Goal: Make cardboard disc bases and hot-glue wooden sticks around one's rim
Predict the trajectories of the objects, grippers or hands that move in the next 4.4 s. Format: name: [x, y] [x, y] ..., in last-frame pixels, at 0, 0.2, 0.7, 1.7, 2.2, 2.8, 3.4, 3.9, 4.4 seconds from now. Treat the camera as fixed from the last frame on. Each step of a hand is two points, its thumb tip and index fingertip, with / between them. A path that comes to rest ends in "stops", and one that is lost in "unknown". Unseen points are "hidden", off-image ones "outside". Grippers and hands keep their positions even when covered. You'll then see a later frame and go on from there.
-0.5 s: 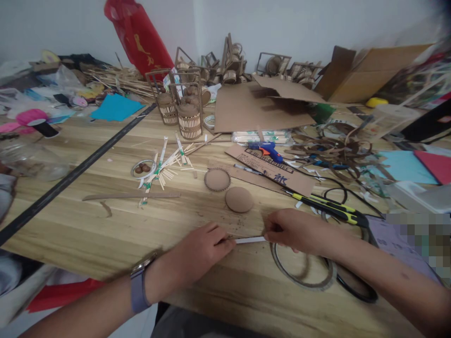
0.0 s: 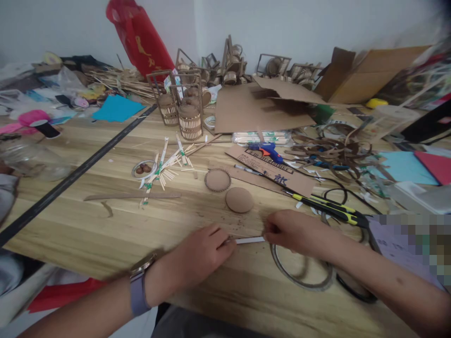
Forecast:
corrugated cardboard strip: [261, 238] [259, 238] [263, 237] [255, 250] [261, 250] [260, 249] [251, 248] [209, 249] [256, 251]
roll of double-sided tape: [302, 262] [302, 262] [301, 264] [294, 273] [324, 277] [324, 280] [310, 279] [307, 278] [320, 279]
left hand: [226, 249]/[233, 244] [232, 250]/[233, 249] [252, 249]/[254, 246] [229, 261]/[240, 253] [229, 263]/[242, 253] [230, 263]/[243, 253] [224, 259]/[233, 250] [253, 260]/[259, 253] [236, 261]/[249, 253]
right hand: [270, 235]/[273, 243] [270, 235]/[273, 243] [270, 236]/[276, 247] [266, 249]/[274, 260] [282, 249]/[294, 257] [283, 245]/[287, 252] [271, 245]/[275, 253] [272, 245]/[276, 255] [285, 249]/[290, 263]

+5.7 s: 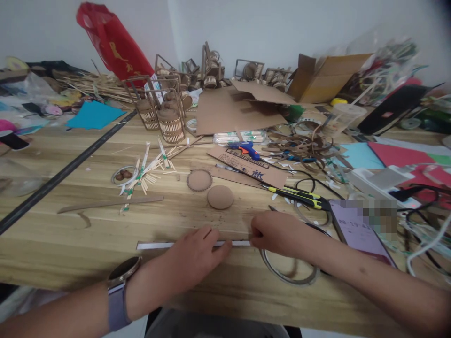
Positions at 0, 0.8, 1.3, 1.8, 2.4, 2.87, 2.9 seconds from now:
corrugated cardboard strip: [218, 244] [192, 244] [189, 240] [183, 234] [170, 233] [165, 226] [165, 226]
roll of double-sided tape: [290, 261] [288, 262] [277, 241] [273, 226] [254, 231] stops
left hand: [213, 252]/[227, 245] [235, 254]/[242, 249] [255, 229]/[258, 228] [249, 217]/[252, 221] [233, 225]/[235, 235] [233, 221]/[235, 230] [233, 221]/[235, 231]
right hand: [258, 238]/[261, 244] [263, 236]/[266, 251] [268, 227]/[257, 227] [267, 224]/[265, 223] [252, 227]/[245, 231] stops

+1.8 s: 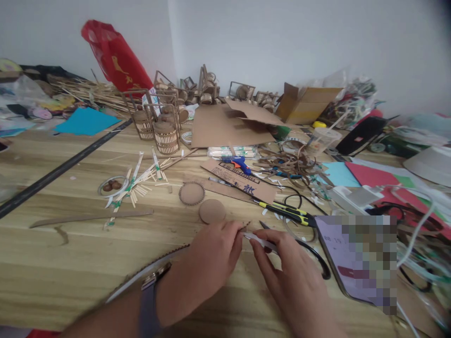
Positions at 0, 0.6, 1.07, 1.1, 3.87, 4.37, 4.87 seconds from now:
corrugated cardboard strip: [173, 252] [159, 250] [154, 243] [154, 243] [172, 257] [172, 245] [170, 235]
roll of double-sided tape: [264, 243] [245, 248] [243, 247] [243, 247] [249, 249] [241, 244] [241, 244]
black scissors: [303, 252] [303, 252] [303, 252] [303, 252] hidden [291, 256] [294, 254]
left hand: [240, 234]/[244, 237] [224, 241]/[226, 253] [224, 237]/[227, 247] [224, 238]/[227, 248] [224, 254]/[234, 239] [214, 242]/[230, 234] [210, 233]/[220, 237]
right hand: [258, 241]/[256, 240] [243, 245]/[237, 249] stops

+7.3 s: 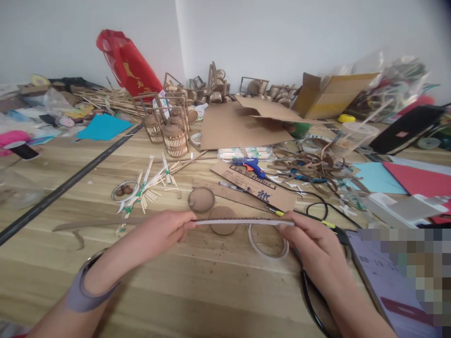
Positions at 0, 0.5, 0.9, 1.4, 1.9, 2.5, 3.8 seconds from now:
corrugated cardboard strip: [211, 222] [245, 213] [322, 207] [347, 217] [346, 220] [261, 206] [180, 165]
black scissors: [310, 286] [310, 286] [310, 286] [310, 286] [310, 286] [310, 286] [260, 281]
left hand: [192, 224]/[185, 238] [212, 224]/[209, 241] [242, 238]/[245, 249] [238, 240]/[238, 244] [233, 241]/[229, 250] [251, 265]/[251, 272] [215, 213]/[222, 213]

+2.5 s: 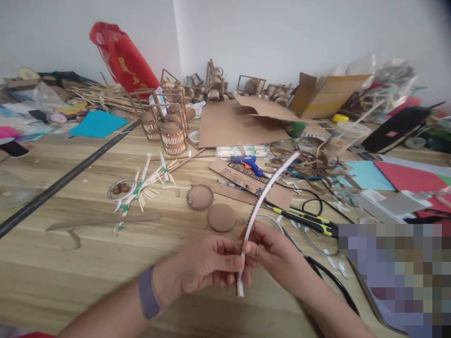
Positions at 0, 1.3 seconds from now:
corrugated cardboard strip: [259, 202] [179, 162]
black scissors: [319, 271] [259, 274]
left hand: [251, 259]/[250, 266] [215, 209]/[222, 210]
right hand: [241, 238]/[242, 247] [279, 273]/[244, 293]

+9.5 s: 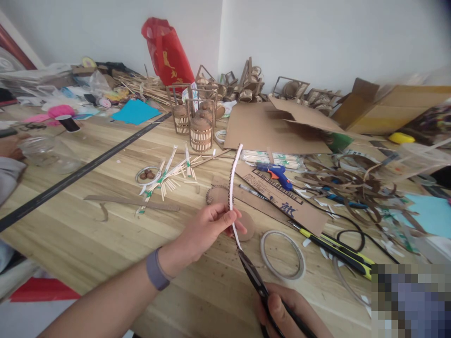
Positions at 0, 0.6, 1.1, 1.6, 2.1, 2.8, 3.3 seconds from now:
corrugated cardboard strip: [231, 192] [227, 191] [214, 187] [234, 212] [253, 239] [291, 236] [389, 241]
black scissors: hidden hidden [254, 292] [256, 308] stops
left hand: [240, 210]/[240, 218] [235, 204]/[235, 211] [225, 193]/[222, 205] [245, 216]/[244, 224] [261, 243]/[265, 243] [268, 256]/[272, 274] [257, 254]/[250, 269]

